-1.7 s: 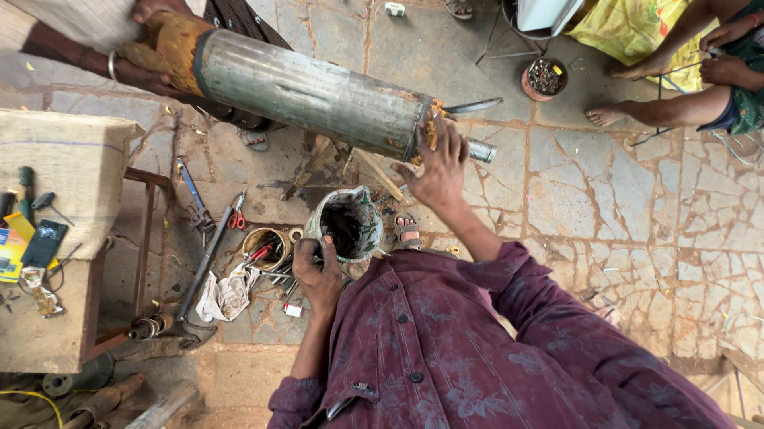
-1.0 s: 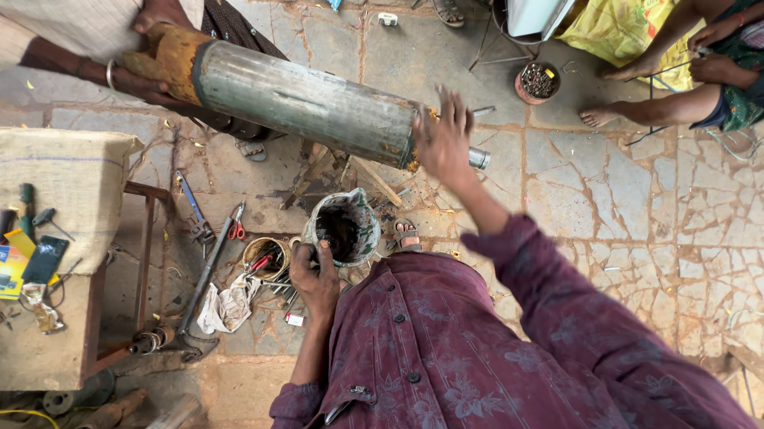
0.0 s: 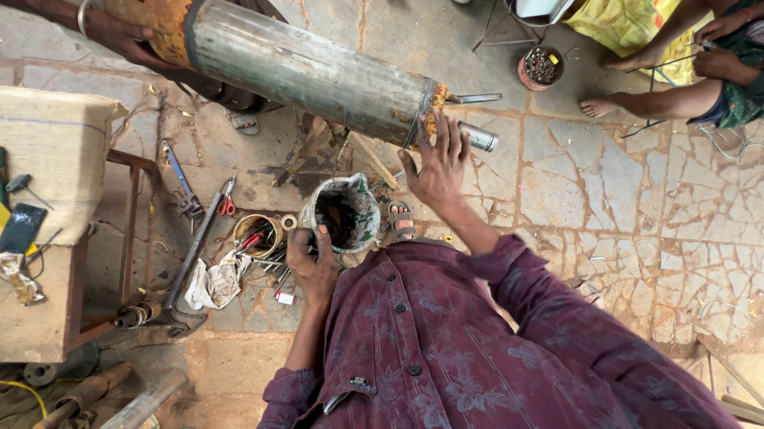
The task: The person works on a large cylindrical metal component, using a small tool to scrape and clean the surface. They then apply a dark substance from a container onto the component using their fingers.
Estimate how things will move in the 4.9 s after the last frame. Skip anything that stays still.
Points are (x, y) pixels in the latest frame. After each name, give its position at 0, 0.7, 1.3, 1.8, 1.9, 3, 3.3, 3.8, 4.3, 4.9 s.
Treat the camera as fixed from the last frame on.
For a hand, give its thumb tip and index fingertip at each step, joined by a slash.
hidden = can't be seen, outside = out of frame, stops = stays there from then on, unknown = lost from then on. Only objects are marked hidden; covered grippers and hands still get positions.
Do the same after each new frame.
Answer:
stained pale plastic mug of dark paste: (343, 214) (344, 213) (345, 214) (342, 198) (348, 200) (333, 216) stops
left hand: (321, 229)/(316, 245) (323, 229)/(316, 245) (323, 221)/(314, 235) (345, 224)/(335, 233) (335, 222)/(329, 232) (310, 229)/(306, 245) (313, 230)/(306, 243) (315, 228)/(310, 244) (315, 227)/(308, 242) (317, 229)/(313, 249)
right hand: (402, 155)/(423, 119) (390, 165)/(412, 137) (392, 170)/(398, 146) (351, 213)/(354, 203) (350, 220)/(351, 207) (429, 90)/(427, 96) (399, 160)/(416, 122) (397, 167)/(418, 133) (417, 148)/(438, 91) (430, 170)/(415, 136)

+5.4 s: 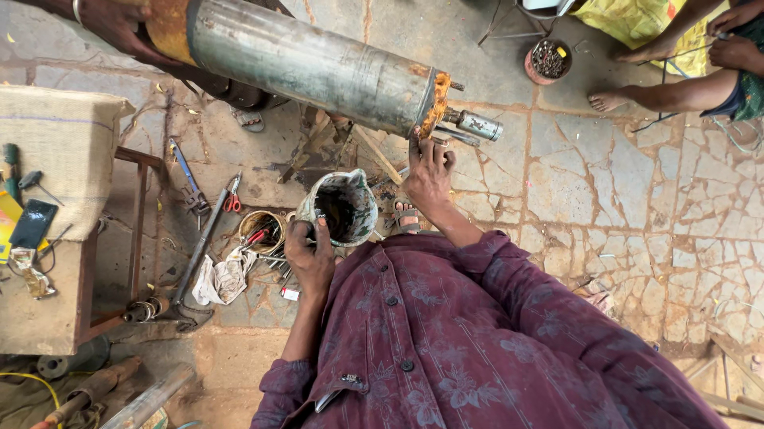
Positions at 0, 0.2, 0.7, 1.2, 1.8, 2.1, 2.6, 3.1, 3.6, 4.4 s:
stained pale plastic mug of dark paste: (340, 210) (342, 203) (350, 191) (334, 202) (337, 205) (337, 204) (340, 214) stops
left hand: (321, 219)/(315, 240) (326, 214)/(322, 225) (343, 208)/(335, 217) (317, 212)/(311, 227) (320, 218)/(315, 234) (321, 220)/(314, 232) (321, 222)/(316, 230) (322, 227)/(320, 237) (320, 226)/(316, 237) (320, 226)/(318, 228)
right hand: (420, 171)/(413, 133) (398, 189)/(380, 168) (362, 217)/(372, 212) (431, 113)/(426, 89) (427, 120)/(424, 92) (414, 151)/(414, 117) (412, 157)/(414, 125) (415, 115)/(442, 83) (424, 162)/(416, 128) (429, 153)/(399, 120)

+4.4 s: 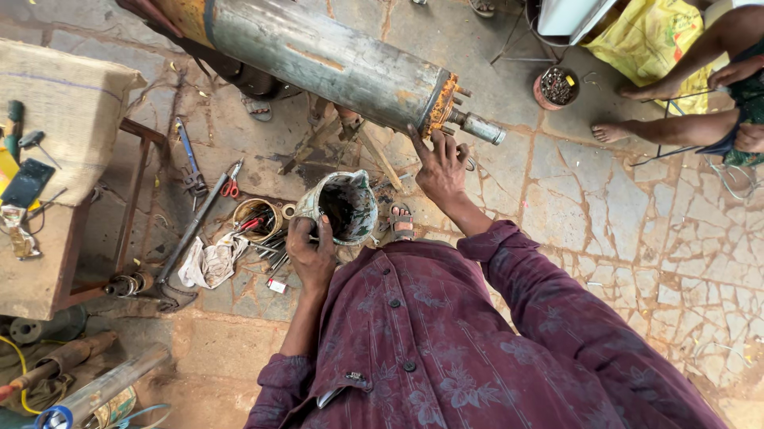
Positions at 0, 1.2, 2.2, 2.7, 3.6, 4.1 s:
stained pale plastic mug of dark paste: (340, 209) (341, 215) (340, 209) (331, 204) (300, 224) (321, 227)
left hand: (324, 218)/(321, 220) (323, 222)/(319, 226) (324, 220)/(320, 231) (320, 214)/(316, 216) (285, 237)/(279, 251) (302, 240)/(299, 251)
right hand: (436, 164)/(411, 128) (449, 166)/(425, 137) (437, 167)/(430, 121) (392, 182)/(379, 165) (316, 234)/(310, 222) (343, 216)/(348, 213)

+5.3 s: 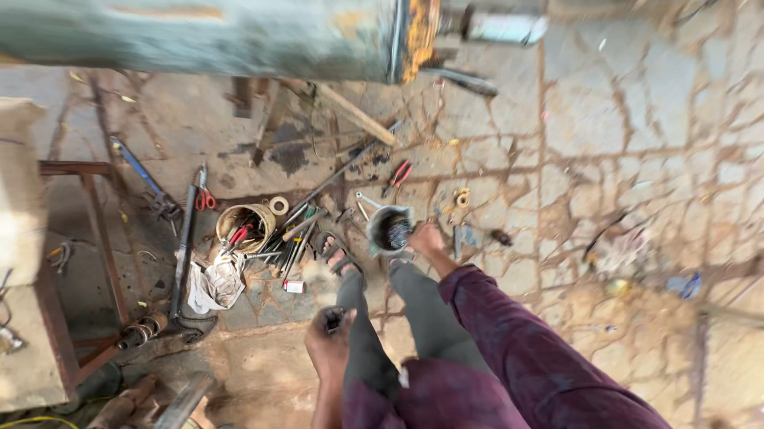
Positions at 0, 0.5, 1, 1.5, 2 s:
large metal cylinder with orange ends: (203, 36) (203, 36) (203, 36) outside (248, 41)
stained pale plastic mug of dark paste: (390, 230) (398, 212) (404, 202) stops
left hand: (349, 317)/(342, 319) (344, 316)/(341, 331) (324, 242)/(305, 240) outside (124, 216)/(125, 232)
right hand: (410, 241)/(417, 237) (408, 235)/(418, 230) (372, 230)/(366, 226) outside outside

